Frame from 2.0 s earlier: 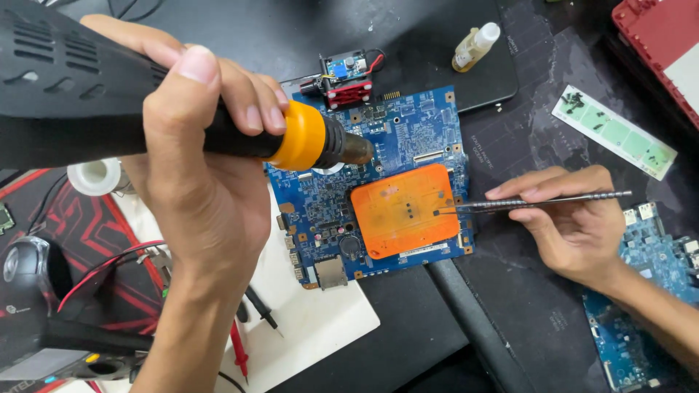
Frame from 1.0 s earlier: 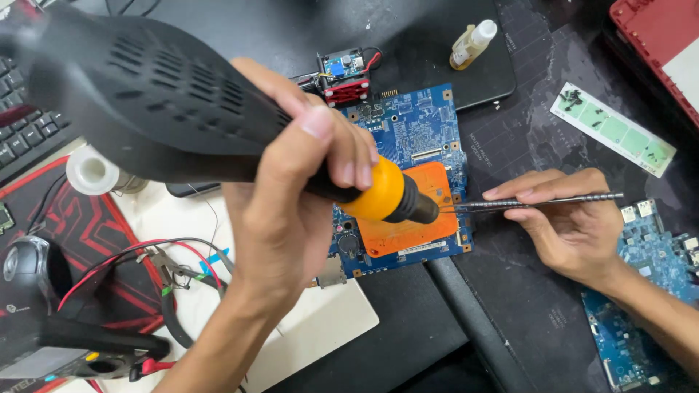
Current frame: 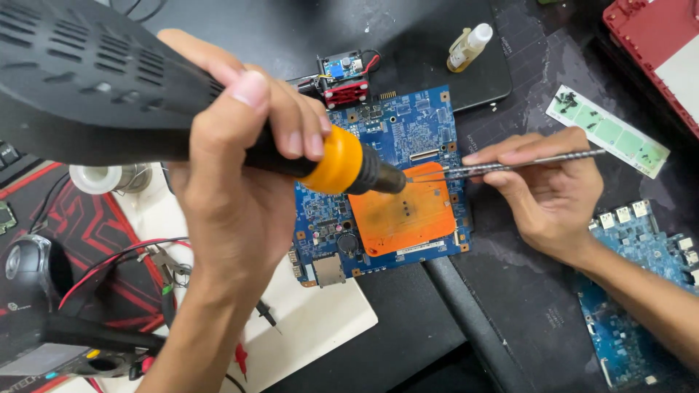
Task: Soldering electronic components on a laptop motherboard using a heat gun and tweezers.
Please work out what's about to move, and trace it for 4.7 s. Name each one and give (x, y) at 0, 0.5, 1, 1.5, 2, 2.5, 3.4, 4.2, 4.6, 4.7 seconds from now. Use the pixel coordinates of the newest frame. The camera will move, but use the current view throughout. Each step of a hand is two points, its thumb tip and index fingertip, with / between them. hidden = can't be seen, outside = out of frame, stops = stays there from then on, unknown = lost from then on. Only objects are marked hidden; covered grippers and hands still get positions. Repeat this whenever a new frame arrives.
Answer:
black and yellow heat gun: (180, 109) (131, 95) (132, 92) (138, 94) (136, 95) (137, 95) (133, 94) (135, 96) (143, 94) (143, 94)
metal tweezers: (508, 166) (449, 140) (447, 138) (445, 139) (444, 137) (450, 137) stops
left hand: (251, 97)/(244, 106) (194, 83)/(191, 87) (198, 89)/(196, 94) (202, 83)/(200, 93) (201, 89)/(199, 96) (202, 80)/(198, 91) (198, 82)/(193, 95) (203, 81)/(197, 90) (212, 80)/(203, 84) (212, 80)/(203, 84)
right hand: (493, 170)/(515, 153) (431, 148)/(449, 130) (428, 148)/(445, 130) (427, 148)/(443, 130) (425, 150)/(442, 130) (430, 148)/(447, 127) stops

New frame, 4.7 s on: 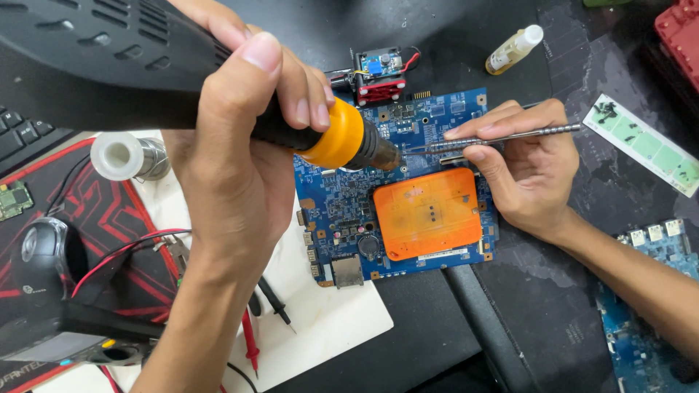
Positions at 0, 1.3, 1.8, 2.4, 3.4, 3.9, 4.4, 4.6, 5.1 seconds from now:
black and yellow heat gun: (186, 81) (186, 81) (185, 80) hidden hidden (166, 72) (170, 78) (175, 81) (180, 76)
metal tweezers: (493, 139) (489, 143) (489, 143) outside (294, 29) (293, 37) (455, 30) (566, 26) (598, 98)
right hand: (470, 148)/(493, 130) (467, 152)/(490, 135) (467, 153)/(489, 135) (476, 21)/(468, 43) (330, 77)/(335, 47) (325, 80)/(335, 50) unknown

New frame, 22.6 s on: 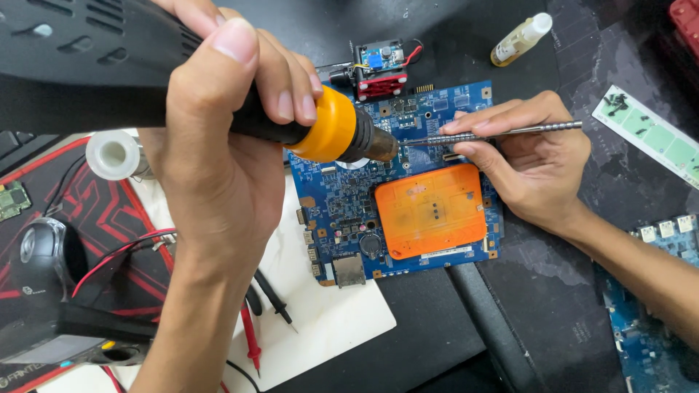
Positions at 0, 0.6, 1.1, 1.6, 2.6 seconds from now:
black and yellow heat gun: hidden hidden (157, 81) (131, 126) hidden
metal tweezers: (491, 134) (489, 135) (491, 133) (616, 93) (524, 259)
right hand: (466, 146)/(485, 124) (462, 146)/(480, 123) (464, 143)/(485, 122) (582, 131)/(594, 82) (483, 234)/(490, 159)

